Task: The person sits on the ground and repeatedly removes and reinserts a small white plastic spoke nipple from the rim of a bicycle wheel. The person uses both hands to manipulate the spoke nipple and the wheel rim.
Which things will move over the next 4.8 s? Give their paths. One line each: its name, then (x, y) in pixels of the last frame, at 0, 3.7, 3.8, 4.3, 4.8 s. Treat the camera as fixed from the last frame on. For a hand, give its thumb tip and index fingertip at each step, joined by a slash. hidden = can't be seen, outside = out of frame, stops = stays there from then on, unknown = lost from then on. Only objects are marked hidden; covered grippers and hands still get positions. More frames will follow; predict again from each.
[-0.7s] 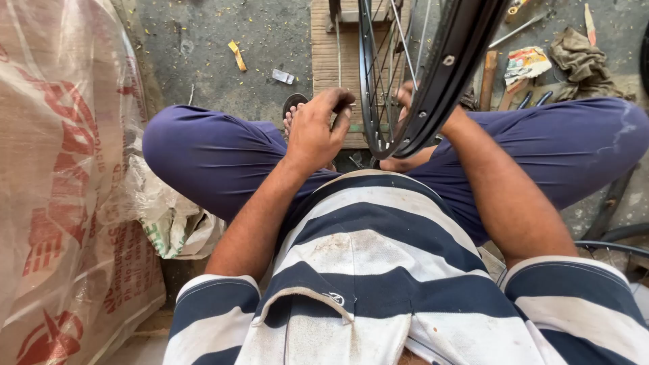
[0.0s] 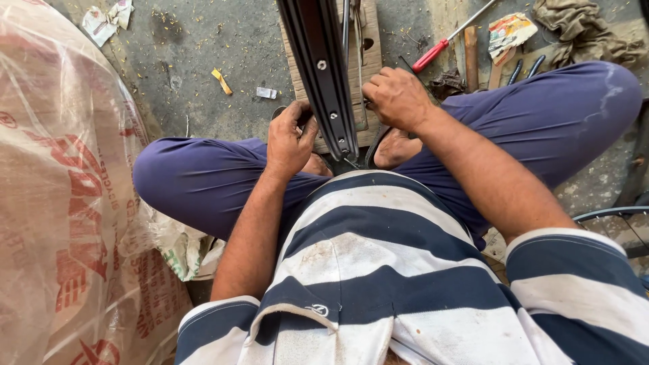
left hand: (317, 117)/(314, 106) (267, 71)/(242, 43) outside outside outside
right hand: (371, 104)/(375, 97) outside outside outside outside

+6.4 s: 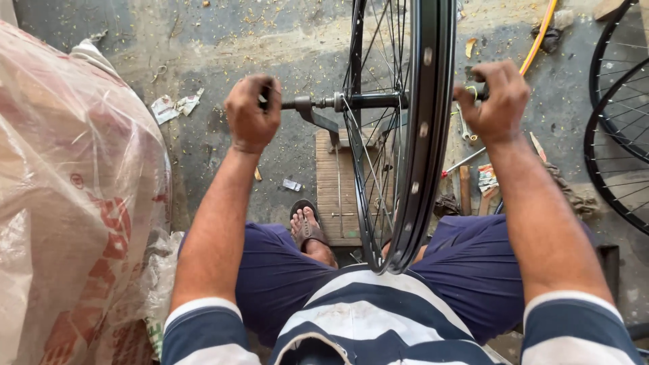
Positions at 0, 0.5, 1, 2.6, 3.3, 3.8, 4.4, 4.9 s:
black spoked bicycle wheel: (396, 103) (396, 103) (396, 103) (400, 178) (397, 171) (399, 170) (401, 172) (403, 178)
left hand: (282, 78)/(274, 80) (285, 79)/(275, 81) (278, 77)/(271, 82) (370, 266)/(359, 242) (365, 251)/(362, 237) (363, 250)/(362, 233) (361, 250)/(358, 239) (364, 255)/(363, 237)

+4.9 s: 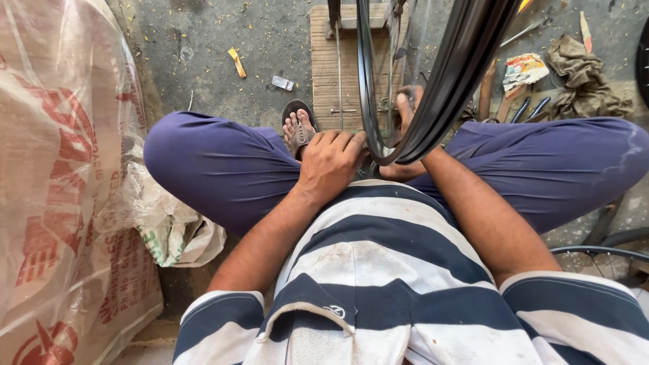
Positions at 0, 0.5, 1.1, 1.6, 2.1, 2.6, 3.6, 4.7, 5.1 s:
black spoked bicycle wheel: (421, 61) (423, 63) (424, 65) (423, 65) (453, 44) outside (502, 42) (491, 48) (493, 16)
round silver spoke wrench: hidden hidden hidden hidden hidden hidden (415, 103) (391, 101) (391, 110)
left hand: (368, 155)/(367, 133) (371, 157)/(369, 137) (370, 156)/(368, 137) (372, 157)/(369, 138) (360, 122)/(353, 96) (392, 79)/(380, 52) (380, 75)/(384, 67) (385, 105)/(386, 89) (397, 105)/(376, 87)
right hand: (393, 86)/(394, 81) (395, 95)/(397, 82) (393, 96)/(393, 82) (397, 89)/(393, 86) (389, 89)/(396, 77) (370, 101)/(369, 92) (407, 103)/(404, 92) (383, 117)/(388, 99) (380, 138)/(382, 128)

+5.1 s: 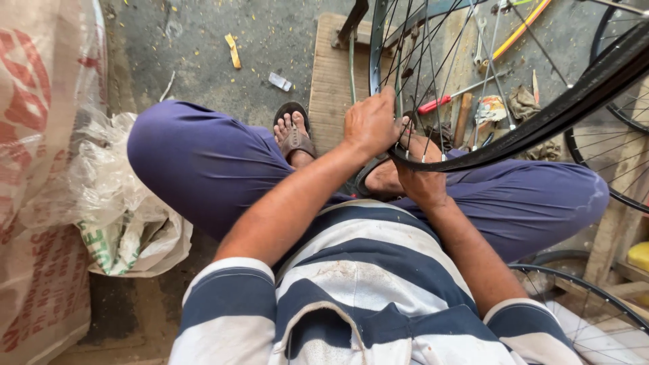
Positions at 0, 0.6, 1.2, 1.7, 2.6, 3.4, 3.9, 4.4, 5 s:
black spoked bicycle wheel: (497, 56) (511, 47) (481, 70) (486, 75) (512, 26) (516, 11) (508, 24) (497, 67) (482, 80)
round silver spoke wrench: (407, 123) (412, 136) (396, 129) (406, 140) (405, 126) (420, 147) (405, 135) (402, 126) (393, 126)
left hand: (407, 120)/(389, 100) (418, 146)/(416, 132) (399, 141)/(407, 116) (402, 148)/(422, 128) (417, 132)/(398, 110) (422, 150)/(435, 136) (418, 139)/(410, 120) (402, 132)/(410, 116) (401, 135)/(398, 118)
right hand: (392, 149)/(398, 139) (425, 164)/(426, 158) (433, 166)/(442, 155) (430, 170)/(436, 155) (418, 163)/(416, 155) (448, 167)/(451, 158) (428, 166)/(429, 157) (438, 166)/(440, 155) (439, 168)/(446, 156)

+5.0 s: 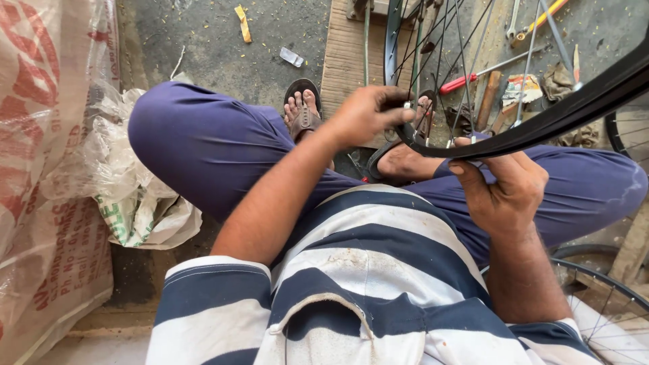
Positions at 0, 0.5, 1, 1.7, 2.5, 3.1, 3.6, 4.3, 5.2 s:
black spoked bicycle wheel: (507, 56) (520, 31) outside (505, 49) (509, 59) outside (535, 6) (502, 51) outside
round silver spoke wrench: (407, 106) (413, 109) (407, 97) (399, 79) (417, 114) (417, 116) (425, 127) (405, 108) (429, 131)
left hand: (414, 116)/(412, 98) (436, 112)/(417, 93) (429, 114)/(412, 98) (411, 100)/(416, 78) (420, 127)/(421, 107) (436, 118)/(425, 102) (414, 131)/(413, 113) (396, 112)/(406, 93) (414, 128)/(432, 116)
right hand: (451, 155)/(460, 142) (420, 148)/(422, 138) (421, 146)/(421, 141) (439, 152)/(441, 146) (437, 152)/(439, 145) (451, 154)/(452, 141) (447, 157)/(453, 142) (453, 153)/(471, 140) (452, 155)/(454, 141)

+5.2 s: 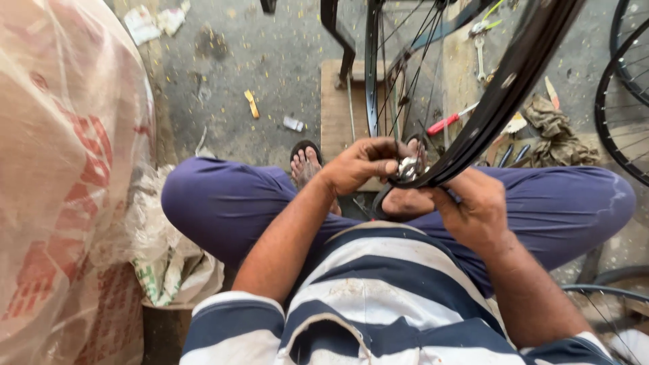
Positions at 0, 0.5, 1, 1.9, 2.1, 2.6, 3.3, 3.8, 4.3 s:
black spoked bicycle wheel: (456, 61) (454, 52) outside outside outside outside (441, 105) (454, 93) (461, 94)
round silver spoke wrench: (408, 168) (396, 166) (393, 164) (389, 163) (395, 158) (409, 146) (425, 132) (400, 143) (392, 147)
left hand: (393, 167)/(409, 156) (390, 167)/(402, 155) (400, 163)/(396, 150) (393, 166)/(400, 148) (383, 159)/(382, 139) (427, 161)/(418, 139) (388, 187)/(389, 169) (377, 108)/(373, 106) (390, 130)/(388, 119)
right hand: (425, 185)/(424, 173) (419, 190)/(419, 174) (419, 188)/(418, 175) (420, 184)/(421, 175) (399, 155)/(398, 148) (399, 138)/(405, 128) (420, 136)/(423, 122) (405, 151)/(403, 131) (394, 156)/(394, 138)

